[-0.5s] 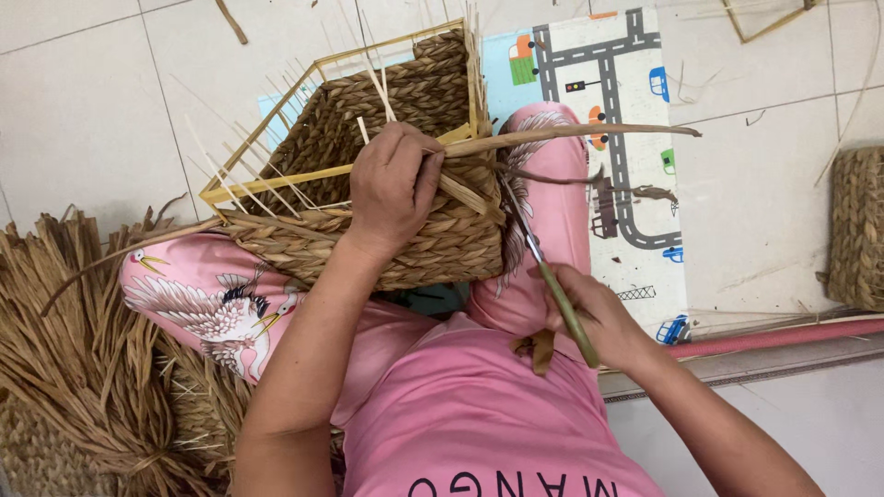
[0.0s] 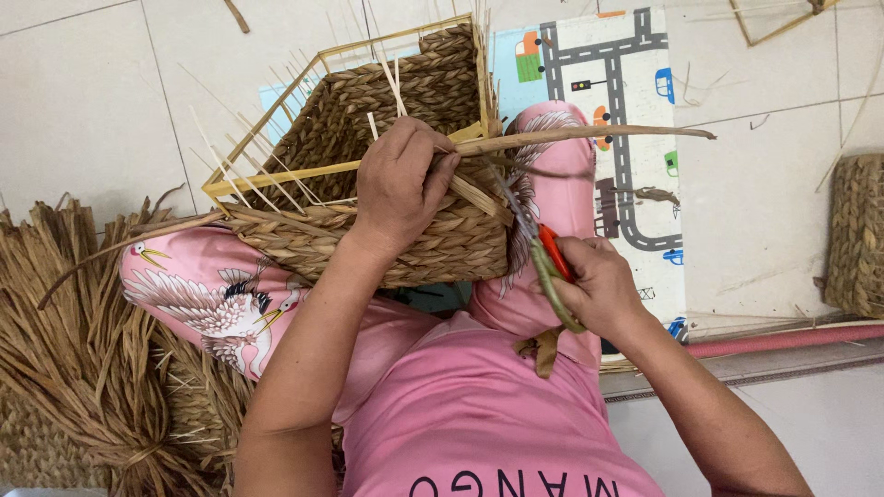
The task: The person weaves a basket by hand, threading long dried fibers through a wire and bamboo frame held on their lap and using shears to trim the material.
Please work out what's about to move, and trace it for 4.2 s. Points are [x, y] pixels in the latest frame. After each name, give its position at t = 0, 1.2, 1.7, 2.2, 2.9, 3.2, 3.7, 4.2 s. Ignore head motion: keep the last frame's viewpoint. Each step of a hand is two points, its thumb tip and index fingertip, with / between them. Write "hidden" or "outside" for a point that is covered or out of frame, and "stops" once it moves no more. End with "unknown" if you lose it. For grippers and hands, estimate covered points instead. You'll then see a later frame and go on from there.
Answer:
shears with red and green handles: [541, 255] hidden [611, 247] stops
thick dried fiber strand: [580, 131] [607, 143] [620, 148] [563, 122] [522, 300] [524, 302] [538, 310] [535, 317]
long dried fiber strand: [477, 197] [494, 188] [631, 191] [632, 155] [661, 223] [604, 176] [585, 223] [561, 228]
left hand: [454, 155]/[443, 148] [462, 162]/[469, 148] [464, 191]/[479, 164] [473, 175]/[474, 165] [496, 190]/[493, 163] [484, 195]/[487, 175] [484, 182]/[472, 186] [458, 157]/[462, 155]
right hand: [535, 286]/[551, 257] [515, 201]/[518, 190] [732, 201]/[752, 169] [530, 182]/[534, 167] [580, 200]/[590, 189] [506, 205]/[512, 180] [495, 207]/[502, 196] [484, 205]/[500, 198]

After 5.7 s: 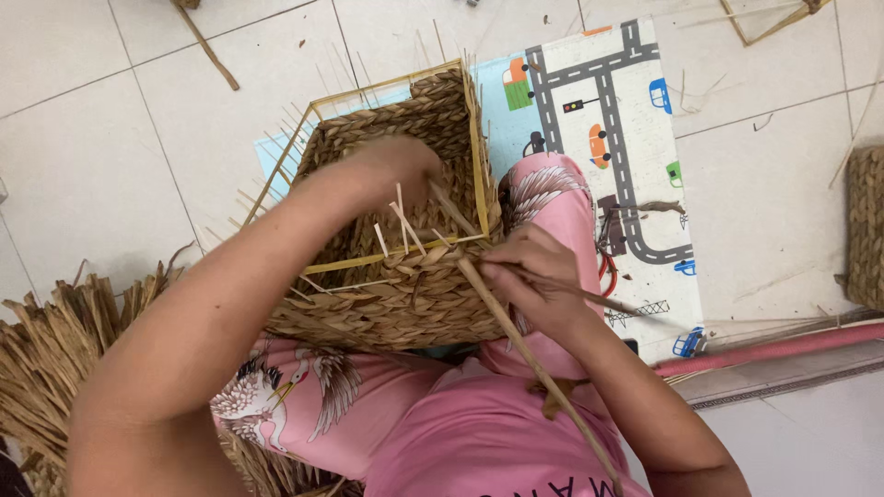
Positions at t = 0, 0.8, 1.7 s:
long dried fiber strand: [518, 271] [475, 221] [486, 216]
left hand: [432, 215]/[449, 207] [453, 221]/[449, 213] [469, 199]/[479, 199]
right hand: [484, 266]/[484, 256] [501, 235]/[486, 219] [502, 243]/[499, 231]

